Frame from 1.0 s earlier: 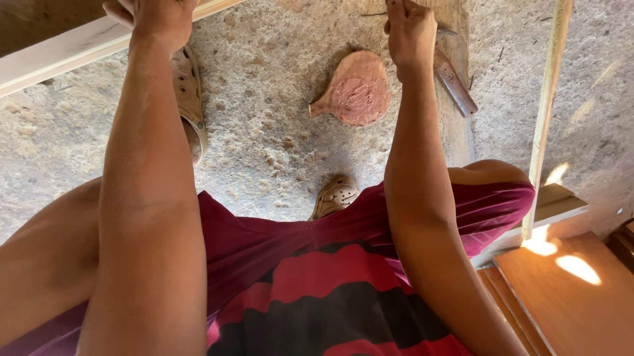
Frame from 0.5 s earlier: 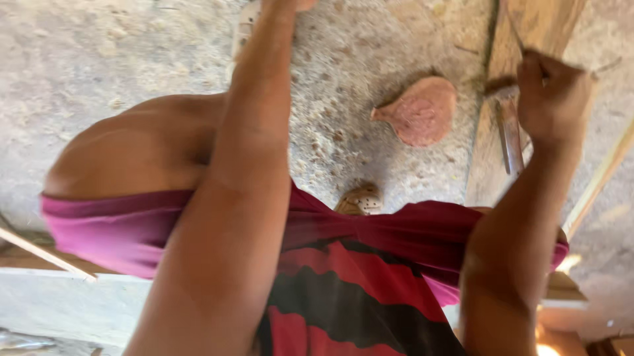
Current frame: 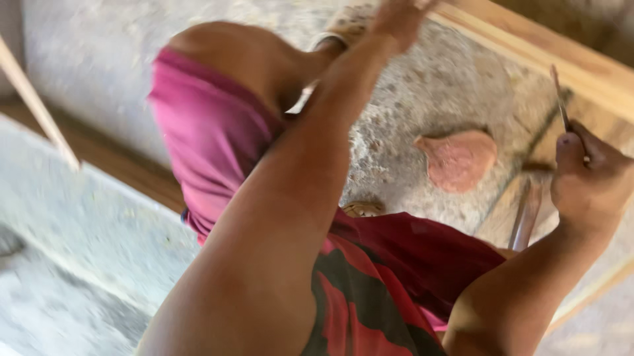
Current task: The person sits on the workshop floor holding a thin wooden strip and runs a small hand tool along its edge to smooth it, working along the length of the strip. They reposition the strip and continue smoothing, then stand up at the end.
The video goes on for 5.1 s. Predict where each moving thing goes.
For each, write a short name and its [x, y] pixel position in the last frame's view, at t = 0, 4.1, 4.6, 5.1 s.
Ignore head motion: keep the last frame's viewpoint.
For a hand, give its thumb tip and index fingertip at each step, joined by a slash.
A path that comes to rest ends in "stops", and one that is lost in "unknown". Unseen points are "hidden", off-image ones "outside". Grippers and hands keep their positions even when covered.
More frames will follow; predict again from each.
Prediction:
small metal putty knife: [563, 107] [415, 35] [404, 24] [417, 20]
right hand: [570, 142]/[572, 126] [421, 51]/[437, 35] [411, 41]/[420, 21] [419, 36]/[424, 34]

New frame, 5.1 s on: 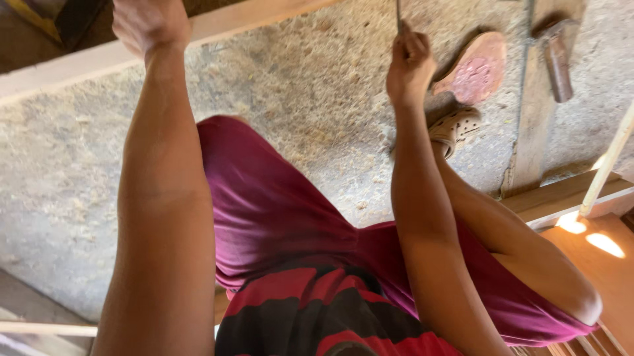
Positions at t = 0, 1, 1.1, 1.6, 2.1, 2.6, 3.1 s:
small metal putty knife: [399, 16] [484, 98] [485, 100] [493, 103] [493, 103] hidden hidden
left hand: outside outside outside [280, 96]/[270, 100] unknown
right hand: [396, 19]/[396, 11] [477, 96]/[475, 94] [473, 92]/[475, 92] [580, 198]/[565, 184] outside unknown

